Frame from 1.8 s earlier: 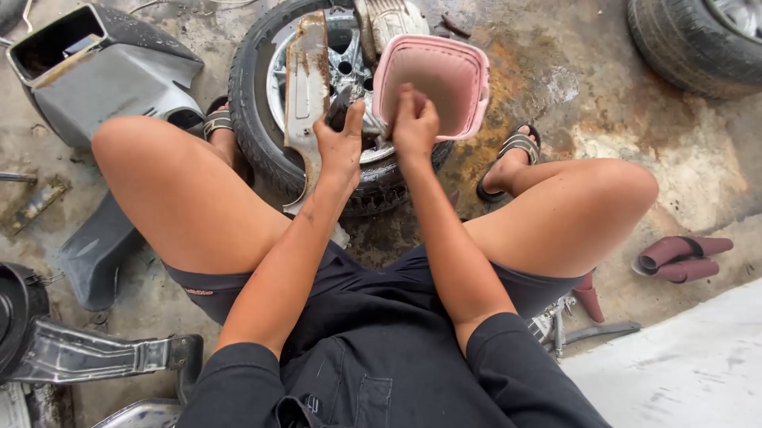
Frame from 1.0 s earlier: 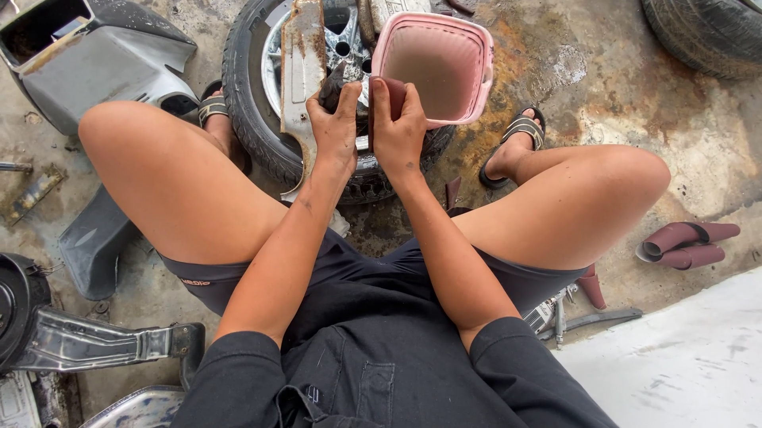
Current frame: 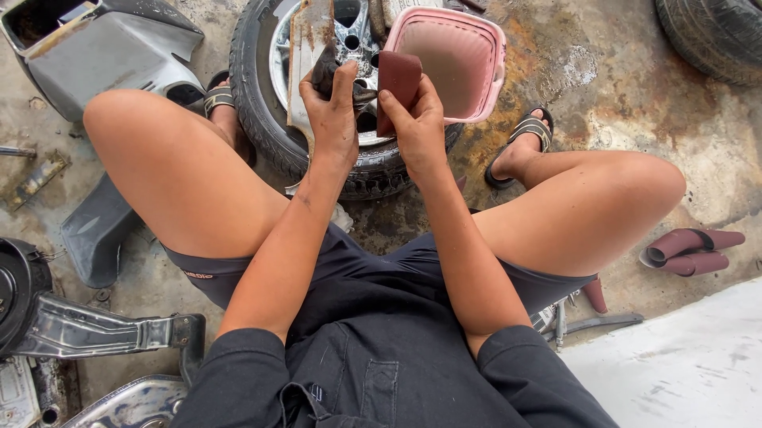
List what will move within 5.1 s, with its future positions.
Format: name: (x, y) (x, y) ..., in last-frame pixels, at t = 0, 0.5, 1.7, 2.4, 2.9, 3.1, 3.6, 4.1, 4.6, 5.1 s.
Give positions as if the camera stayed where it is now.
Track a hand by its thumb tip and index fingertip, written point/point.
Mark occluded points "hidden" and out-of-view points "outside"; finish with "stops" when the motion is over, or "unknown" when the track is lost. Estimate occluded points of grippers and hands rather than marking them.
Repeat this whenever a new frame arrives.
right hand: (387, 97)/(395, 69) (385, 98)/(381, 94) (378, 91)/(376, 94) (373, 89)/(370, 100) (386, 93)/(380, 83) (385, 105)/(379, 85) (382, 86)/(383, 80) stops

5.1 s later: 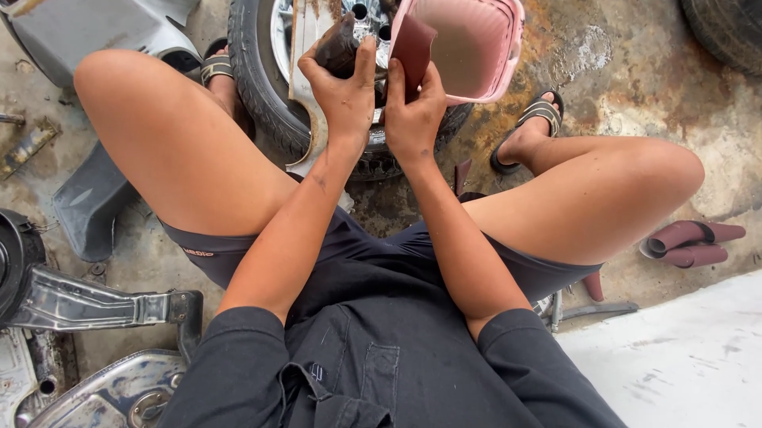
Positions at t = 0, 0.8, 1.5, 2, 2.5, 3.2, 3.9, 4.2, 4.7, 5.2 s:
folded maroon sandpaper sheet: (412, 51) (419, 49) (457, 28) (415, 45) (416, 39) (415, 46) (419, 47) (417, 43) (419, 43) (467, 37)
left hand: (372, 47)/(332, 41) (373, 44)/(335, 39) (361, 41)/(342, 30) (357, 43)/(338, 22) (365, 47)/(334, 23) (364, 41)/(328, 25) (372, 46)/(338, 35) (371, 42)/(336, 35) (373, 45)/(336, 37) (361, 48)/(347, 10)
right hand: (393, 65)/(394, 57) (401, 60)/(399, 59) (447, 34)/(434, 40) (401, 73)/(403, 50) (399, 65)/(399, 48) (397, 70)/(393, 68) (402, 61)/(394, 66) (398, 63)/(389, 66) (401, 59)/(389, 56) (456, 52)/(435, 55)

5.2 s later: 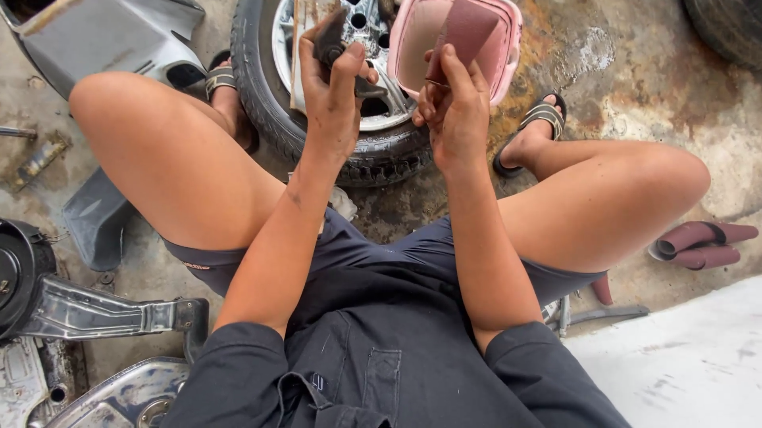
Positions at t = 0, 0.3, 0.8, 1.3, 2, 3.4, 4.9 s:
small dark metal bracket: (331, 45) (330, 44) (332, 46) (354, 45) (366, 68) (354, 64) (344, 59)
folded maroon sandpaper sheet: (462, 38) (446, 48) (436, 52) (435, 49) (404, 94) (416, 55) (397, 93)
left hand: (355, 53)/(341, 15) (358, 50)/(336, 22) (360, 52)/(335, 26) (324, 28)/(351, 48) (347, 34)/(375, 29) (332, 28)/(346, 33) (351, 24)/(341, 49)
right hand: (452, 54)/(431, 57) (418, 74)/(417, 45) (389, 83)/(409, 47) (431, 58)/(417, 51) (411, 71)/(400, 67) (417, 65)/(437, 44) (388, 98)/(391, 67)

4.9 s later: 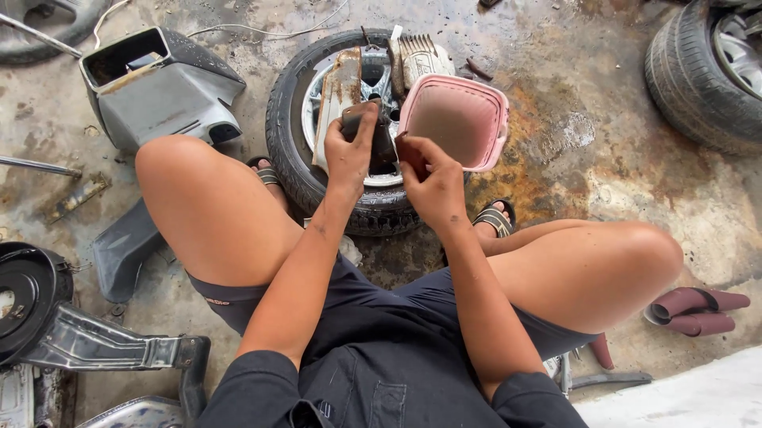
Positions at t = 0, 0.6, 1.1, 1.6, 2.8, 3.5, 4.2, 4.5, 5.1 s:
small dark metal bracket: (367, 128) (369, 133) (371, 137) (370, 134) (372, 135) (374, 135) (378, 145) (366, 135) (387, 145)
folded maroon sandpaper sheet: (410, 156) (396, 169) (390, 171) (386, 170) (387, 170) (386, 166) (393, 174) (381, 172) (389, 170)
left hand: (376, 104)/(364, 121) (396, 118)/(377, 125) (390, 121)/(377, 129) (392, 119)/(379, 127) (394, 122)/(380, 132) (396, 122)/(382, 127) (400, 135)/(384, 138) (386, 118)/(372, 126) (409, 135)/(395, 140)
right hand: (402, 160)/(405, 136) (373, 192)/(395, 139) (380, 191)/(390, 146) (374, 188)/(387, 147) (382, 186)/(392, 143) (385, 190)/(392, 149) (386, 192)/(396, 153) (379, 189)/(391, 145) (392, 187)/(400, 149)

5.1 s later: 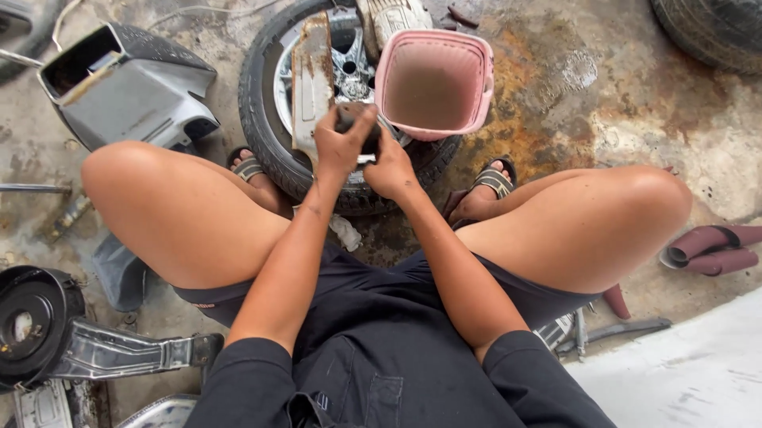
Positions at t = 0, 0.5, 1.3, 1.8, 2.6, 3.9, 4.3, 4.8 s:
small dark metal bracket: (356, 122) (348, 121) (355, 122) (355, 122) (345, 121) (322, 103) (352, 120) (351, 122)
folded maroon sandpaper sheet: (364, 149) (371, 146) hidden hidden (370, 153) (350, 134) hidden hidden
left hand: (377, 109)/(364, 116) (367, 106)/(356, 114) (374, 105)/(362, 116) (370, 103)/(360, 115) (358, 98)/(350, 113) (328, 89)/(330, 89) (364, 109)/(359, 114) (363, 110)/(359, 115)
right hand: (370, 166)/(373, 124) (363, 168)/(371, 123) (365, 174)/(371, 146) (365, 174)/(371, 144) (356, 177)/(367, 135) (354, 158)/(343, 105) (376, 166)/(372, 122) (376, 167)/(370, 115)

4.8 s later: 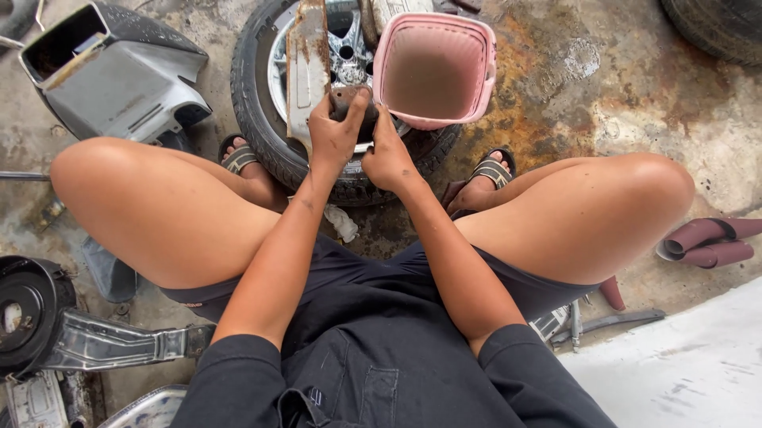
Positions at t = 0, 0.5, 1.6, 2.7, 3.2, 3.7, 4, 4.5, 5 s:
small dark metal bracket: (351, 108) (349, 109) (347, 102) (344, 103) (344, 106) (345, 118) (347, 123) (349, 121) (345, 117)
left hand: (364, 95)/(360, 101) (365, 87)/(358, 103) (361, 84)/(354, 98) (363, 86)/(353, 101) (359, 81)/(355, 101) (354, 92)/(348, 107) (352, 97)/(346, 114) (357, 95)/(350, 112) (350, 89)/(349, 106)
right hand: (376, 155)/(371, 101) (365, 155)/(374, 105) (366, 153)/(361, 129) (366, 149)/(367, 108) (365, 154)/(365, 107) (362, 160)/(363, 116) (361, 162)/(360, 121) (359, 164)/(361, 119) (358, 164)/(362, 107)

